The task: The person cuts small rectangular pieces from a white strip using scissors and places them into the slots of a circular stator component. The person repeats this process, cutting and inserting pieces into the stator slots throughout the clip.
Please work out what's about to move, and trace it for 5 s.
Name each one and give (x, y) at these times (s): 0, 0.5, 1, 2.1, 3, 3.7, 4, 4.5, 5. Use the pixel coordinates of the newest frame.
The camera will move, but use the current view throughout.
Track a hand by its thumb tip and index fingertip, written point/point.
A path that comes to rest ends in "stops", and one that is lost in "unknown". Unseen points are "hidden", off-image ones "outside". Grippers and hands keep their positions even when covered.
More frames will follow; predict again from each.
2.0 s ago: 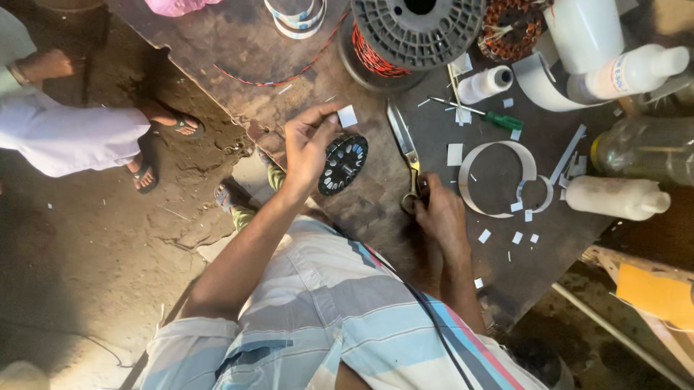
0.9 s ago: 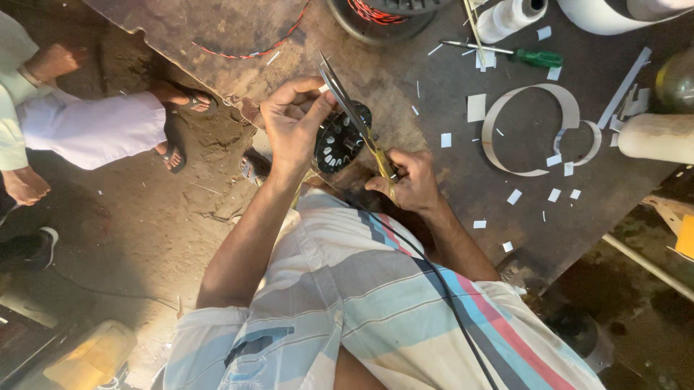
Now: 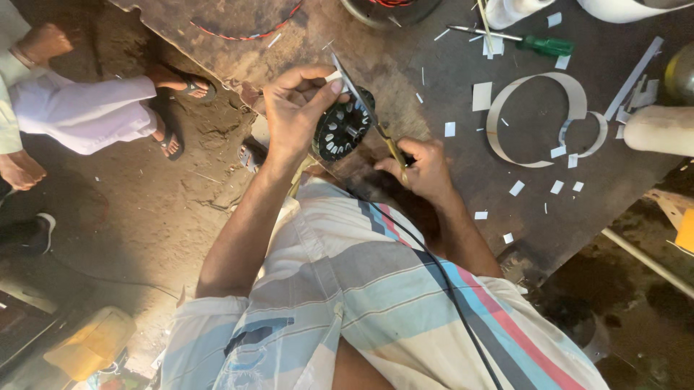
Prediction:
brass-handled scissors: (377, 127) (410, 94) (410, 94) (410, 94) (410, 94) (418, 105) (424, 115) (361, 115) (362, 118)
small white paper piece: (334, 77) (368, 135) (356, 110) (357, 105) hidden (340, 67) (338, 69) (320, 84) (318, 89)
left hand: (336, 86)/(334, 74) (362, 131)/(365, 113) (335, 104)/(330, 82) (341, 106)/(337, 84) (338, 105)/(335, 87) (346, 71)/(347, 63) (345, 74)/(342, 62) (329, 91)/(327, 79) (327, 95)/(324, 85)
right hand: (377, 165)/(403, 162) (383, 159)/(397, 134) (361, 119)/(361, 113) (363, 109)/(371, 91) (356, 101)/(370, 82) (424, 152)/(431, 127) (424, 148)/(433, 158) (357, 176)/(389, 154) (358, 181)/(387, 159)

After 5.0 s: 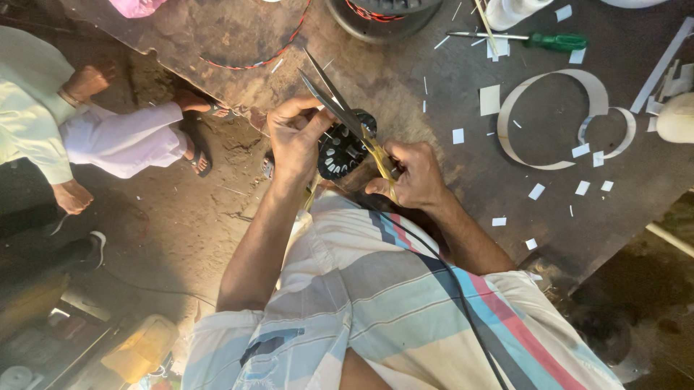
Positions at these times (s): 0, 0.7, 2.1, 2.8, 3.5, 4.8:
brass-handled scissors: (363, 134) (367, 138) (381, 100) stops
small white paper piece: (322, 107) (330, 114) (363, 124) (360, 119) hidden hidden
black slotted circular stator: (346, 145) (346, 145) (350, 139) (353, 138) (351, 134) (395, 160)
left hand: (331, 112)/(327, 103) (337, 119)/(333, 112) (335, 127)/(336, 108) (344, 125)/(339, 101) (365, 129)/(328, 99) (406, 177)/(394, 147)
right hand: (366, 194)/(396, 169) (365, 185)/(397, 175) (366, 133)/(367, 130) (366, 124)/(382, 96) (372, 103)/(368, 96) (422, 159)/(423, 147)

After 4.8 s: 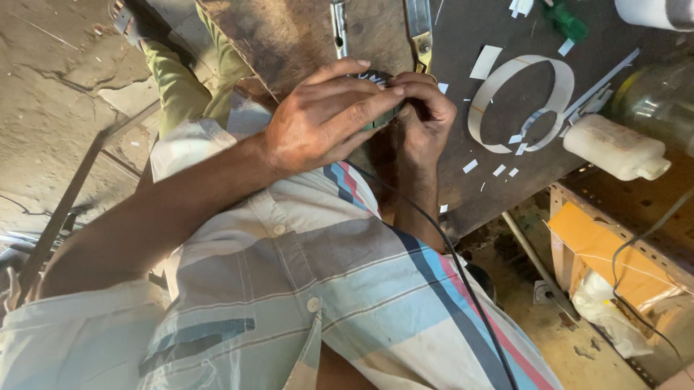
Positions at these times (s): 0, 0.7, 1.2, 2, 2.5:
brass-handled scissors: (421, 43) (421, 43) (421, 43) (423, 45) (416, 80)
black slotted circular stator: (374, 100) (358, 52) (347, 41) (335, 48) (335, 48)
left hand: (377, 125)/(394, 90) (372, 61)/outside (346, 14)/outside outside outside
right hand: (396, 105)/(397, 89) (389, 38)/(383, 22) (369, 19)/(374, 21) (398, 99)/(413, 75) (391, 112)/(386, 114)

